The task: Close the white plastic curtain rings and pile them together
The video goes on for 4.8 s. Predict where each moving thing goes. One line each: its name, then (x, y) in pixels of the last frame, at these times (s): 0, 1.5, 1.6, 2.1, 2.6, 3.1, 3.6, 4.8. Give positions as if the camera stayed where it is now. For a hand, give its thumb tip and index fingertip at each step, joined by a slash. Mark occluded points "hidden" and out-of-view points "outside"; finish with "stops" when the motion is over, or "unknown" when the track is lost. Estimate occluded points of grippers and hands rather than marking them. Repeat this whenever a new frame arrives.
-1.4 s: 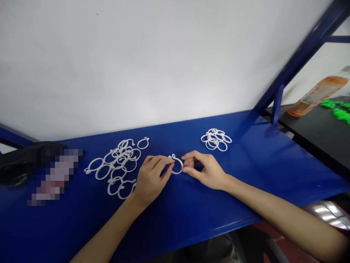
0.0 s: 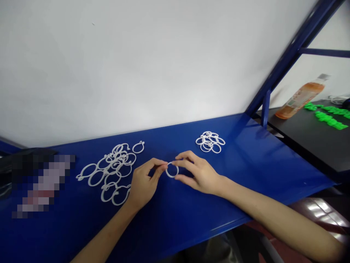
white plastic curtain ring: (172, 170) (174, 172) (173, 169) (174, 169) (174, 164) (207, 137) (208, 138) hidden
white plastic curtain ring: (138, 148) (138, 148) (138, 148) (138, 148) (138, 148) (138, 148) (158, 160) (176, 175)
left hand: (167, 164)/(167, 166) (176, 175)/(171, 174) (175, 173)/(171, 168) (174, 173)/(176, 164) (171, 171)/(174, 170) (153, 160)/(148, 152) (160, 165)/(162, 163) (171, 170)/(171, 171)
right hand: (176, 177)/(172, 166) (180, 169)/(174, 164) (179, 173)/(172, 166) (179, 168)/(178, 168) (181, 166)/(179, 167) (204, 135)/(204, 136) (203, 134)/(201, 136) (177, 173)/(177, 176)

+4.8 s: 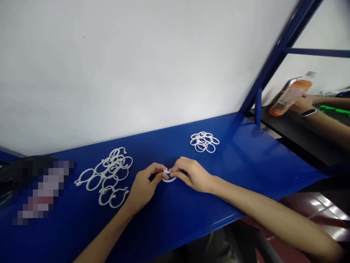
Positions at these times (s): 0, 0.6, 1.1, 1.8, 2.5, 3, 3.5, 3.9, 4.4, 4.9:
white plastic curtain ring: (169, 176) (169, 190) (169, 174) (189, 140) (204, 139) hidden hidden hidden hidden hidden
white plastic curtain ring: hidden hidden hidden hidden hidden hidden (145, 163) (170, 174) (170, 180) (170, 182)
left hand: (165, 171)/(166, 172) (167, 178)/(166, 184) (167, 175)/(167, 169) (152, 165)/(151, 159) (125, 161)/(128, 154) (122, 161)/(123, 155) (142, 161)/(139, 161) (160, 167)/(163, 170) (163, 172)/(163, 173) (161, 171)/(163, 176)
right hand: (171, 174)/(171, 177) (172, 183)/(171, 187) (171, 169)/(174, 171) (191, 148)/(189, 148) (204, 137)/(203, 138) (192, 145)/(191, 146) (176, 165)/(174, 160) (172, 169)/(172, 167) (171, 173)/(175, 175) (171, 176)/(176, 180)

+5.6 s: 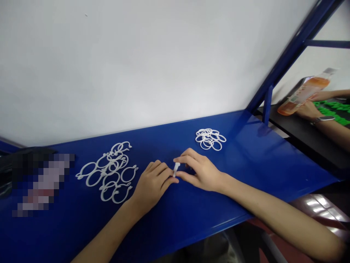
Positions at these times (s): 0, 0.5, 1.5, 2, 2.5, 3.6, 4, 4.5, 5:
white plastic curtain ring: (176, 169) (184, 154) hidden hidden hidden hidden hidden hidden hidden
white plastic curtain ring: (128, 175) (128, 175) (162, 173) (174, 181) (177, 188) (170, 170) (197, 146) (218, 144) (219, 145)
left hand: (177, 176)/(173, 180) (169, 171)/(168, 162) (167, 169)/(165, 168) (171, 173)/(164, 172) (174, 178)/(170, 182) (171, 176)/(174, 178) (159, 166)/(161, 159) (127, 154)/(121, 150) (107, 156)/(116, 150)
right hand: (178, 173)/(175, 162) (194, 158)/(192, 159) (182, 170)/(183, 164) (177, 175)/(176, 175) (178, 183)/(176, 186) (183, 174)/(180, 175) (205, 149)/(203, 149) (220, 144)/(220, 144) (221, 141)/(220, 141)

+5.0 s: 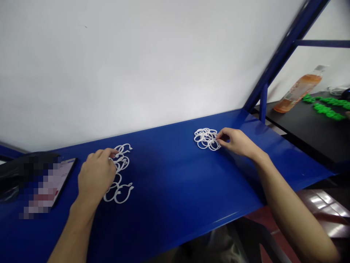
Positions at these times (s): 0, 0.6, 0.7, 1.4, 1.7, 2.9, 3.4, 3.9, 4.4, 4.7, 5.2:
white plastic curtain ring: hidden hidden hidden (145, 158) (165, 167) (176, 174) (176, 174) (179, 182) (178, 179) (170, 169) (172, 169)
white plastic curtain ring: hidden hidden hidden (149, 157) (169, 163) (149, 163) stops
white plastic curtain ring: hidden hidden hidden (143, 164) (162, 171) (146, 169) stops
left hand: (108, 158)/(116, 153) (128, 161)/(127, 157) (130, 162)/(131, 157) (147, 162)/(145, 152) (166, 171)/(166, 162) (174, 172)/(174, 172) (171, 169)/(168, 173) (172, 175)/(173, 178) (176, 175)/(172, 164) (172, 171)/(167, 165) (175, 175)/(171, 176)
right hand: (218, 140)/(217, 140) (203, 144)/(203, 146) (200, 149)/(199, 150) (190, 161)/(188, 162) (179, 175)/(175, 164) (180, 171)/(175, 170) (177, 184)/(178, 171) (179, 177)/(177, 180) (177, 174)/(181, 175) (200, 155)/(201, 156) (221, 151)/(220, 151)

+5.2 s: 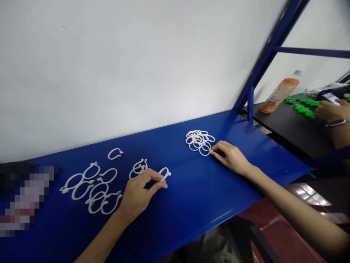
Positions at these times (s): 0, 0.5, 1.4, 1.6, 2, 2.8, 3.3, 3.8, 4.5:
white plastic curtain ring: (163, 174) (167, 176) (167, 176) (166, 176) (166, 176) (166, 176) (163, 176) (167, 178) (218, 147)
white plastic curtain ring: (139, 169) (139, 169) (139, 169) (139, 169) (139, 169) (139, 169) (139, 169) (139, 169) (144, 176)
left hand: (166, 180)/(162, 181) (166, 180)/(166, 182) (166, 180)/(165, 181) (166, 180)/(165, 181) (167, 180)/(165, 181) (167, 181)/(164, 182) (167, 183)/(163, 185) (166, 188)/(175, 187) (146, 166)/(145, 160)
right hand: (212, 153)/(211, 152) (210, 149)/(211, 149) (211, 149)/(211, 147) (211, 149)/(211, 148) (211, 148)/(210, 146) (217, 146)/(215, 142) (185, 181)/(180, 173) (175, 174)/(175, 169) (220, 144)/(218, 145)

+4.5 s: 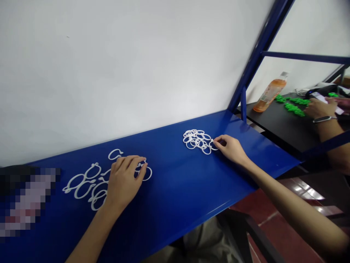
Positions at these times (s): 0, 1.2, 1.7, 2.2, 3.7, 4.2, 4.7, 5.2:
white plastic curtain ring: (144, 173) (145, 174) (148, 172) (156, 172) (158, 177) (211, 138) stops
white plastic curtain ring: (138, 170) (138, 170) (138, 170) (138, 170) (138, 170) (148, 171) (148, 171) (152, 168)
left hand: (146, 164)/(145, 159) (146, 168)/(147, 165) (147, 167)/(147, 165) (151, 168)/(149, 162) (153, 171)/(152, 171) (155, 173)/(152, 167) (154, 174)/(147, 173) (154, 172)/(153, 175)
right hand: (215, 142)/(214, 143) (218, 140)/(216, 140) (151, 171)/(149, 166) (156, 164)/(156, 164) (157, 170)/(156, 173) (215, 136)/(213, 137) (215, 135)/(214, 136) (217, 134)/(216, 134)

